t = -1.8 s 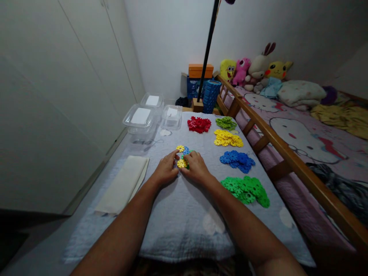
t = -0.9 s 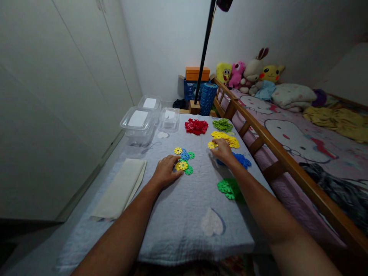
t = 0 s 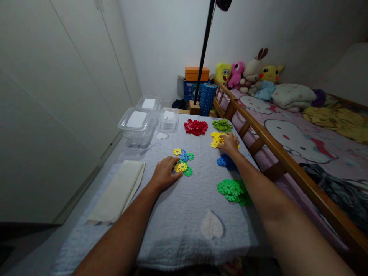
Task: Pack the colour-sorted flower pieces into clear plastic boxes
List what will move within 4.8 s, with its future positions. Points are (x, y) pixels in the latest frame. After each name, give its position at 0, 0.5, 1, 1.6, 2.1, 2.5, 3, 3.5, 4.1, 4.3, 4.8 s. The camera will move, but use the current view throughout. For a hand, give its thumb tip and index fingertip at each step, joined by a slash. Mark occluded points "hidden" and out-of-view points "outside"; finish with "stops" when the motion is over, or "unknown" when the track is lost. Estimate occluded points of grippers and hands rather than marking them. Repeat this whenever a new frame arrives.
yellow flower piece: (182, 166) (182, 166) (180, 168) (189, 163) (218, 140) (218, 140) hidden hidden hidden hidden hidden
green flower piece: hidden hidden hidden (184, 167) (184, 167) (184, 167) (184, 167) (184, 166) (214, 170) (234, 178) hidden
right hand: (220, 143)/(219, 137) (199, 156)/(195, 151) (183, 170)/(182, 166) (191, 167)/(189, 160) (218, 145)/(218, 139) (220, 144)/(218, 138) (199, 162)/(197, 157) (183, 171)/(186, 165) (215, 175)/(213, 167) (235, 182)/(231, 174) (232, 192)/(228, 182)

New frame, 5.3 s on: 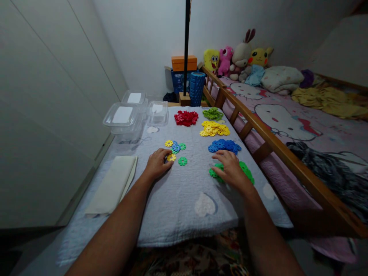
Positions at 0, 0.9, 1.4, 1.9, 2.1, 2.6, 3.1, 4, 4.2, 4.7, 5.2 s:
green flower piece: (183, 161) (187, 164) (237, 166) hidden hidden hidden hidden hidden hidden hidden hidden
green flower piece: (182, 146) (182, 146) (182, 146) (182, 146) (182, 146) (182, 146) (184, 148) (236, 165) (240, 166) hidden hidden
left hand: (172, 161)/(173, 154) (172, 161)/(173, 154) (172, 161)/(173, 154) (172, 161)/(173, 154) (172, 161)/(172, 154) (172, 161)/(173, 153) (172, 162)/(173, 151) (165, 154)/(170, 153) (164, 155)/(170, 152) (168, 153)/(171, 153) (167, 153)/(170, 151)
right hand: (213, 167)/(209, 159) (186, 169)/(185, 161) (233, 170)/(229, 162) (229, 174)/(223, 165) (228, 170)/(223, 160) (185, 154)/(183, 148) (184, 151)/(184, 147) (234, 170)/(226, 163) (237, 171)/(229, 164) (234, 167)/(227, 159) (183, 157)/(180, 149)

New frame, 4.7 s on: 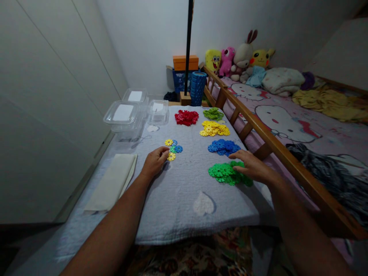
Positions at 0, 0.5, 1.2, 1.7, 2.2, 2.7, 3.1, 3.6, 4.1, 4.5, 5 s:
blue flower piece: (178, 149) (178, 149) (197, 144) (221, 143) hidden hidden hidden hidden hidden hidden hidden
green flower piece: (173, 150) (173, 150) (173, 150) (173, 150) (173, 150) (173, 150) (173, 150) (190, 156) (228, 165) (230, 167) hidden
left hand: (168, 152)/(170, 152) (167, 152)/(170, 150) (164, 149)/(169, 150) (162, 153)/(169, 149) (160, 151)/(166, 145) (160, 147)/(163, 142) (161, 145)/(164, 142) (162, 146)/(163, 142) stops
right hand: (233, 167)/(226, 159) (182, 156)/(180, 148) (198, 148)/(196, 143) (220, 146)/(217, 141) (218, 145)/(215, 138) (182, 153)/(178, 148) (177, 152)/(175, 148) (194, 160)/(192, 154) (228, 171)/(224, 164) (231, 172)/(226, 165) (208, 163)/(204, 156)

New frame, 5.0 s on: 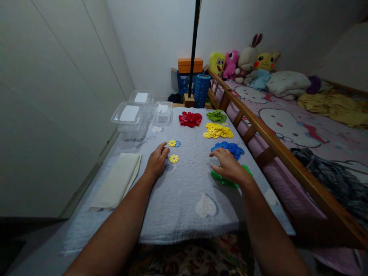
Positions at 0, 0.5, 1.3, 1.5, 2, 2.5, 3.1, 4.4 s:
yellow flower piece: (174, 159) (174, 158) (214, 128) (217, 128) hidden hidden hidden hidden
yellow flower piece: (173, 143) (173, 143) (173, 143) (173, 143) (173, 143) (173, 143) (171, 143) (218, 127)
right hand: (211, 166)/(207, 158) (173, 162)/(175, 156) (213, 132)/(213, 127) (215, 130)/(215, 125) (218, 129)/(220, 124) (196, 131)/(194, 129) (171, 147)/(171, 142) (218, 129)/(219, 124)

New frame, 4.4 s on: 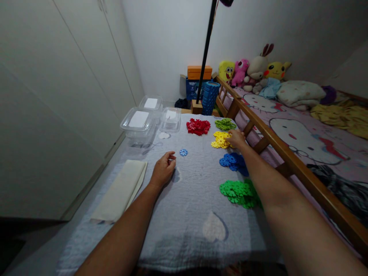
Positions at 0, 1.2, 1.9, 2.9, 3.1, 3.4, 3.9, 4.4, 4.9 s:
blue flower piece: (183, 153) (183, 152) (205, 152) (243, 159) hidden hidden hidden hidden hidden
left hand: (175, 160)/(176, 154) (175, 161)/(176, 154) (175, 161)/(176, 154) (175, 162)/(176, 155) (175, 162)/(176, 155) (175, 159)/(175, 155) (175, 158)/(176, 155) (177, 160)/(178, 157) (148, 133)/(145, 137)
right hand: (227, 139)/(228, 133) (186, 155)/(185, 147) (205, 156)/(203, 150) (237, 161)/(236, 154) (214, 171)/(211, 162) (187, 180)/(186, 171) (186, 177)/(186, 171) stops

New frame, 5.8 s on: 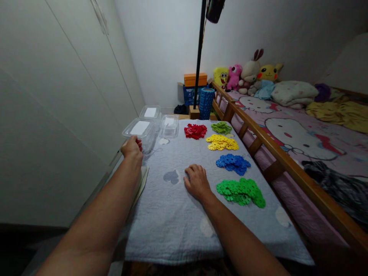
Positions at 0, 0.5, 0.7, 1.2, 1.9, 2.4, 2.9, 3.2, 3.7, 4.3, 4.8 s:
clear plastic box with white label: (160, 143) (174, 151) (183, 159) (186, 165) stops
right hand: (185, 178)/(185, 174) (193, 168)/(193, 159) (196, 166)/(198, 156) (196, 170)/(199, 157) (196, 167)/(196, 158) (196, 167)/(197, 157) (195, 167)/(197, 156) (199, 167)/(196, 156) (195, 168)/(198, 155) (197, 167)/(197, 155) (196, 170)/(197, 155)

